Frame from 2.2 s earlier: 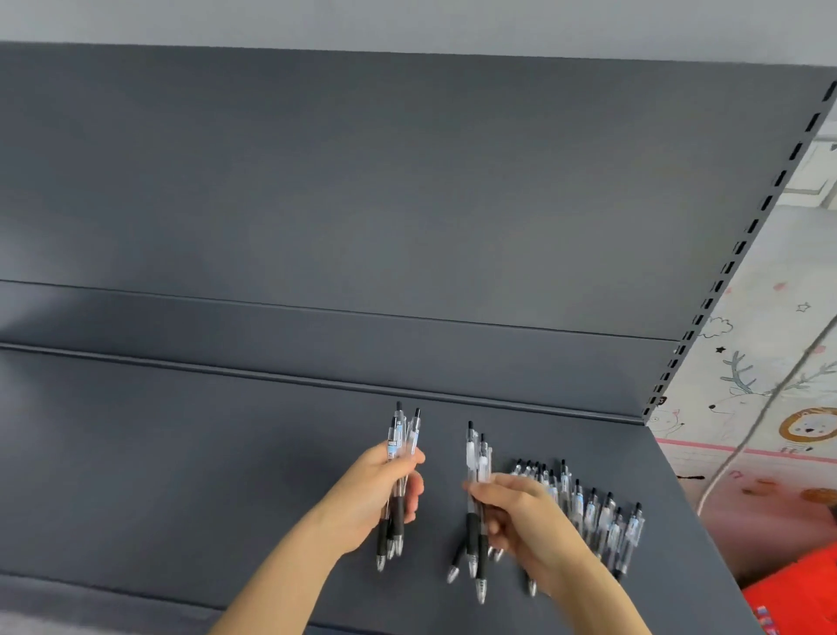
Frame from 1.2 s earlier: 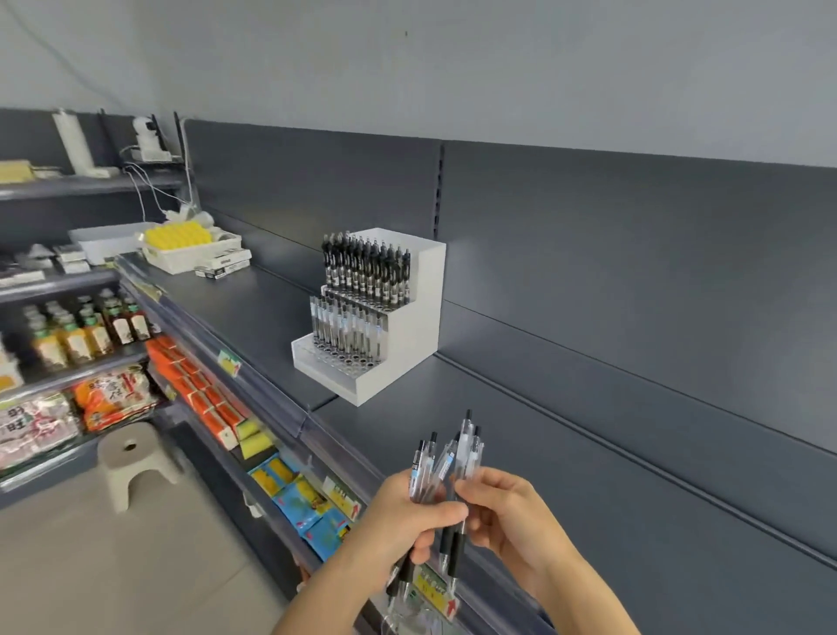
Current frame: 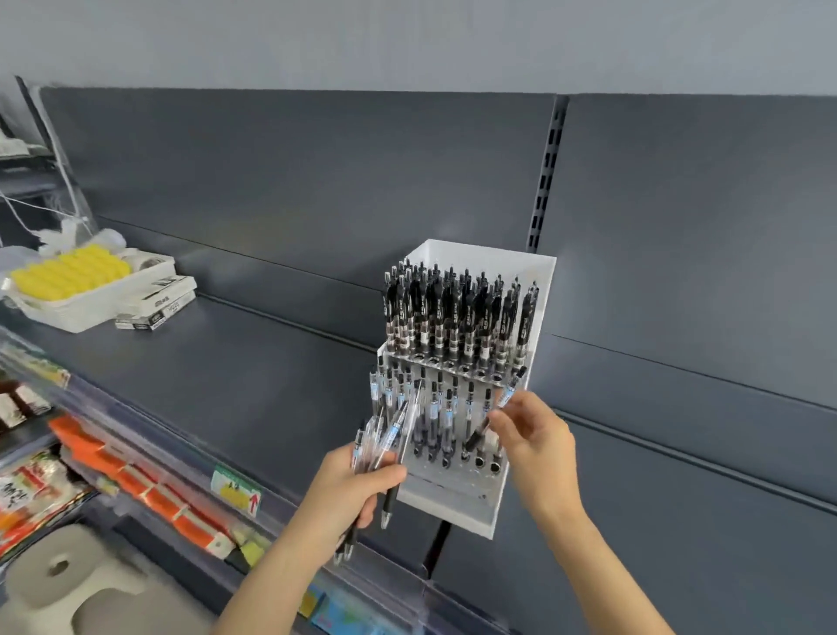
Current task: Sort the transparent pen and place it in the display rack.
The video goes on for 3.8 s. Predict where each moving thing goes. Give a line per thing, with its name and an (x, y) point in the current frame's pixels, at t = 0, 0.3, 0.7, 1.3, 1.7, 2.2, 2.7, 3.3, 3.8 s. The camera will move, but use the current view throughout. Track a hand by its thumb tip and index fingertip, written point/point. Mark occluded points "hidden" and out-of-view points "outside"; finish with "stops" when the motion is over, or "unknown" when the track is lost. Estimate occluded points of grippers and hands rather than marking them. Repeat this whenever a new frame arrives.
bunch of transparent pens: (375, 471) (363, 466) (358, 469) (377, 480) (388, 486) (376, 495) (372, 492) (378, 499) (370, 494)
bunch of transparent pens: (494, 412) (476, 428) (478, 436) hidden hidden hidden hidden hidden hidden
transparent pen: hidden hidden hidden (412, 460) (425, 471) (506, 419) (494, 439) hidden hidden
transparent pen: hidden hidden hidden hidden hidden hidden hidden (418, 470) (520, 424)
left hand: (400, 471)/(391, 469) (386, 467)/(378, 463) (382, 470)/(373, 469) (410, 479)/(401, 473) (426, 474)/(425, 468) (407, 461)/(391, 481) (400, 463)/(393, 477) (420, 465)/(418, 483) (401, 463)/(416, 472)
right hand: (492, 410)/(492, 416) (469, 433)/(460, 444) (467, 434)/(464, 435) (404, 441)/(411, 470) (429, 450)/(418, 462) (504, 420)/(497, 426) (483, 437)/(483, 450) (423, 453)/(404, 479) (528, 413)/(520, 428)

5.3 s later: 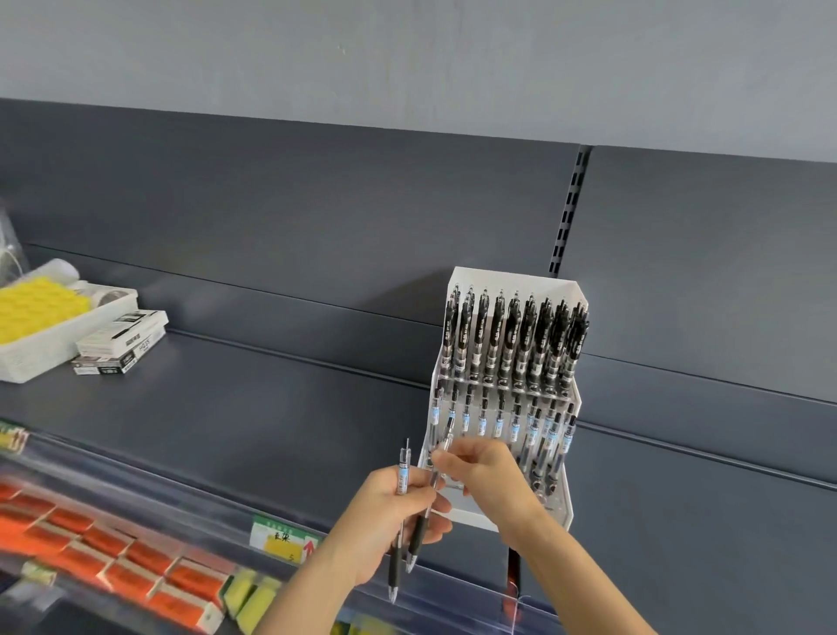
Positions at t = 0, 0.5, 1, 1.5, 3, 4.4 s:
bunch of transparent pens: (399, 521) (380, 506) (354, 505) (368, 489) (448, 445) hidden
transparent pen: (430, 495) (429, 465) (439, 433) (435, 437) hidden hidden
left hand: (431, 488)/(447, 485) (411, 473)/(422, 474) (363, 462)/(374, 466) (375, 469)/(385, 454) (444, 481)/(446, 454) outside
right hand: (430, 446)/(433, 477) (434, 437)/(433, 457) (445, 424)/(442, 436) (441, 432)/(439, 447) (449, 430)/(450, 438) outside

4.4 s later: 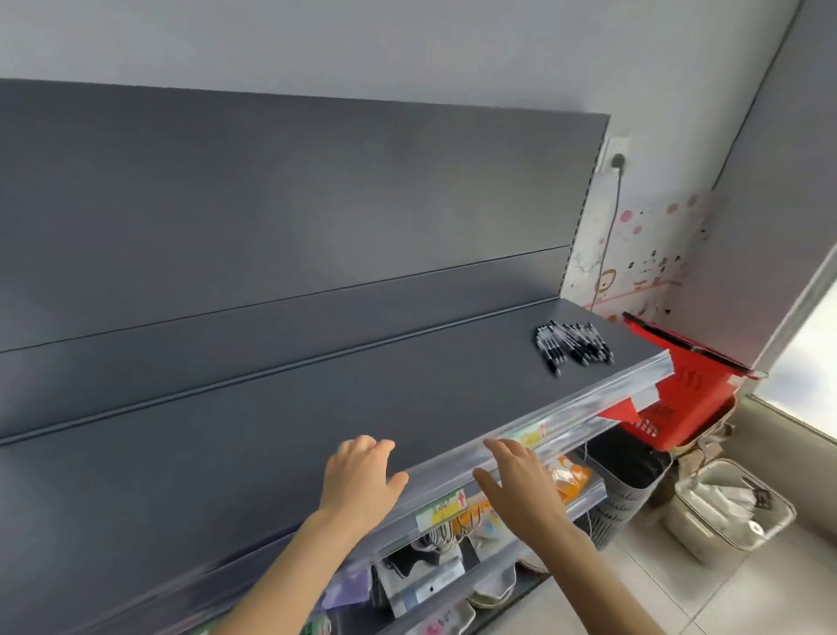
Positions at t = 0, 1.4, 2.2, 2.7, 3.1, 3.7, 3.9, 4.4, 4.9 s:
bunch of transparent pens: (548, 348) (581, 313) (576, 310) (558, 311) (535, 310) (296, 491) (124, 604) outside outside
bunch of transparent pens: hidden (578, 340) (572, 339) (531, 349) (508, 339) (296, 464) (192, 523) outside outside
left hand: (407, 459)/(394, 429) (560, 341)/(534, 335) (530, 346)/(532, 343) (508, 340)/(510, 344) (479, 352)/(481, 350) (265, 486)/(266, 492) (152, 542)/(153, 553) outside outside
right hand: (472, 460)/(482, 427) (588, 331)/(596, 335) (574, 342)/(579, 337) (530, 345)/(536, 343) (502, 345)/(522, 340) (286, 479)/(303, 478) (181, 543)/(204, 541) outside outside

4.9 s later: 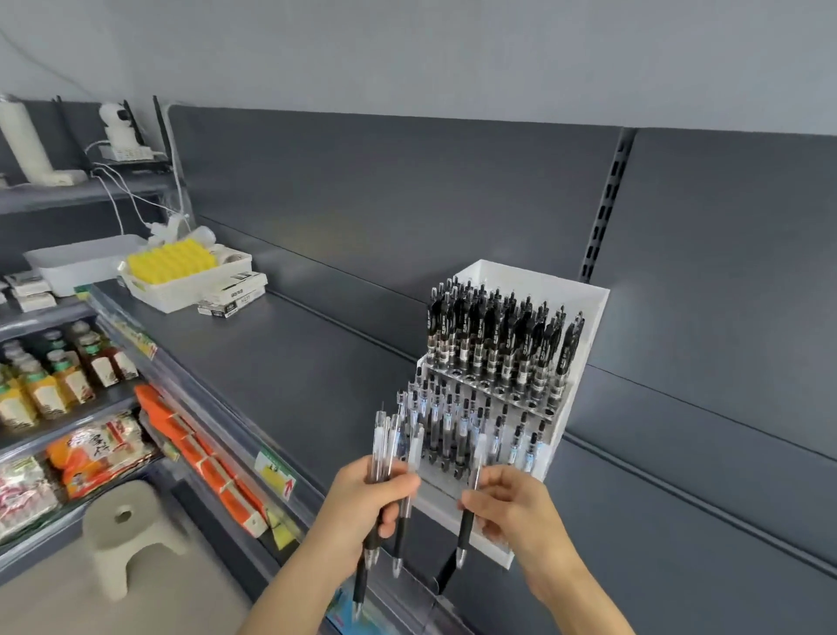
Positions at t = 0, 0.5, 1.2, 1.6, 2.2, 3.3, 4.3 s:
bunch of transparent pens: (385, 500) (333, 458) (326, 466) (327, 464) (337, 465) (336, 484) (341, 488)
bunch of transparent pens: (472, 498) (441, 414) (442, 436) (436, 437) hidden hidden hidden
left hand: (418, 482)/(413, 481) (360, 452)/(356, 449) (351, 459)/(353, 458) (353, 457)/(354, 456) (371, 462)/(366, 461) (360, 465)/(373, 471) (377, 476)/(391, 477)
right hand: (460, 498)/(473, 493) (437, 415)/(423, 412) (437, 438)/(432, 447) (439, 446)/(429, 454) (384, 427)/(370, 449) (453, 438)/(443, 461) (388, 442)/(373, 462)

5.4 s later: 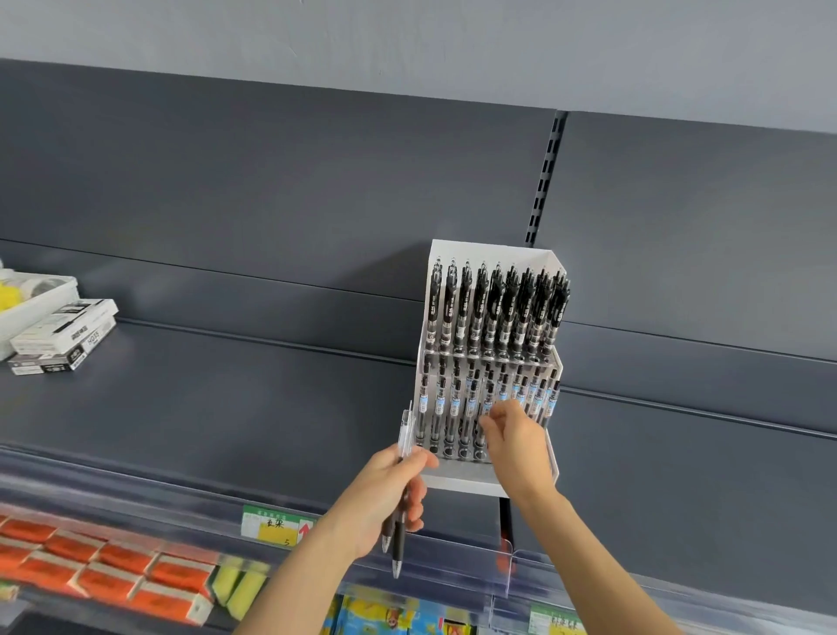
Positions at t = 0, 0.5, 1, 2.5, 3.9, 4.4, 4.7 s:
bunch of transparent pens: (399, 491) (413, 500) (423, 493) (431, 468) (527, 423) hidden hidden
left hand: (426, 451)/(438, 465) (445, 468)/(465, 478) (455, 475)/(467, 492) (431, 454)/(440, 441) (445, 452)/(464, 429) (459, 458)/(462, 435) (621, 514)/(612, 471)
right hand: (487, 409)/(489, 412) (450, 430)/(444, 449) (459, 435)/(452, 454) (509, 416)/(515, 440) (519, 412)/(520, 427) (586, 491)/(585, 495) (726, 557)/(724, 520)

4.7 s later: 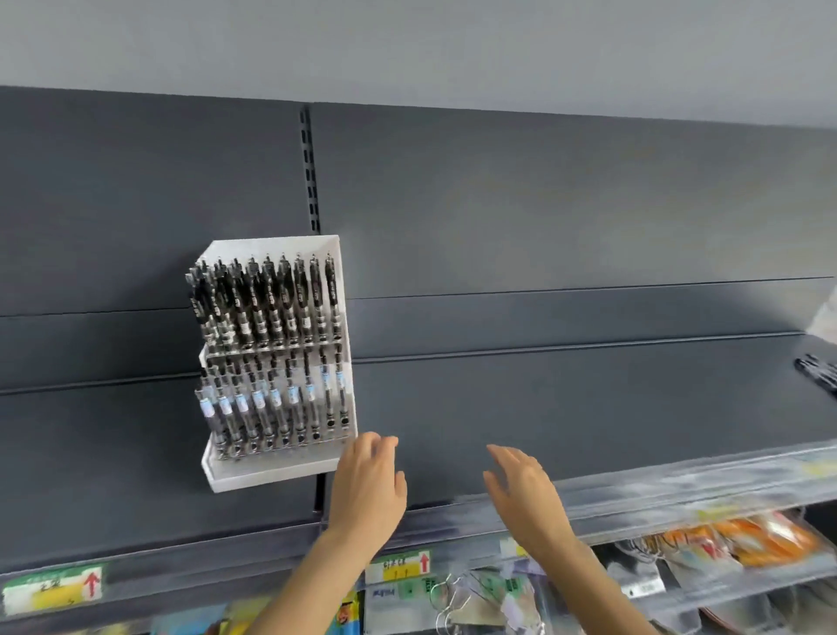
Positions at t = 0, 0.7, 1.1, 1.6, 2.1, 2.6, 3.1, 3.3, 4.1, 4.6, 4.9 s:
bunch of transparent pens: hidden (833, 382) (833, 382) (833, 382) (829, 383) outside (815, 375) (791, 380) (649, 504) (423, 523) (340, 494)
bunch of transparent pens: hidden outside outside outside outside outside outside outside (659, 457) (454, 428) (375, 399)
left hand: (403, 454)/(399, 420) (707, 460)/(693, 433) (775, 413)/(762, 400) (810, 385)/(790, 380) outside/(812, 374) (831, 379)/outside (808, 359)/(808, 363) (782, 366)/(782, 363) (642, 470)/(639, 450) (423, 499)/(416, 486) (341, 476)/(336, 462)
right hand: (486, 461)/(490, 432) (793, 479)/(789, 450) outside outside outside outside outside (815, 361)/outside (638, 450)/(663, 463) (443, 431)/(453, 443) (379, 405)/(372, 409)

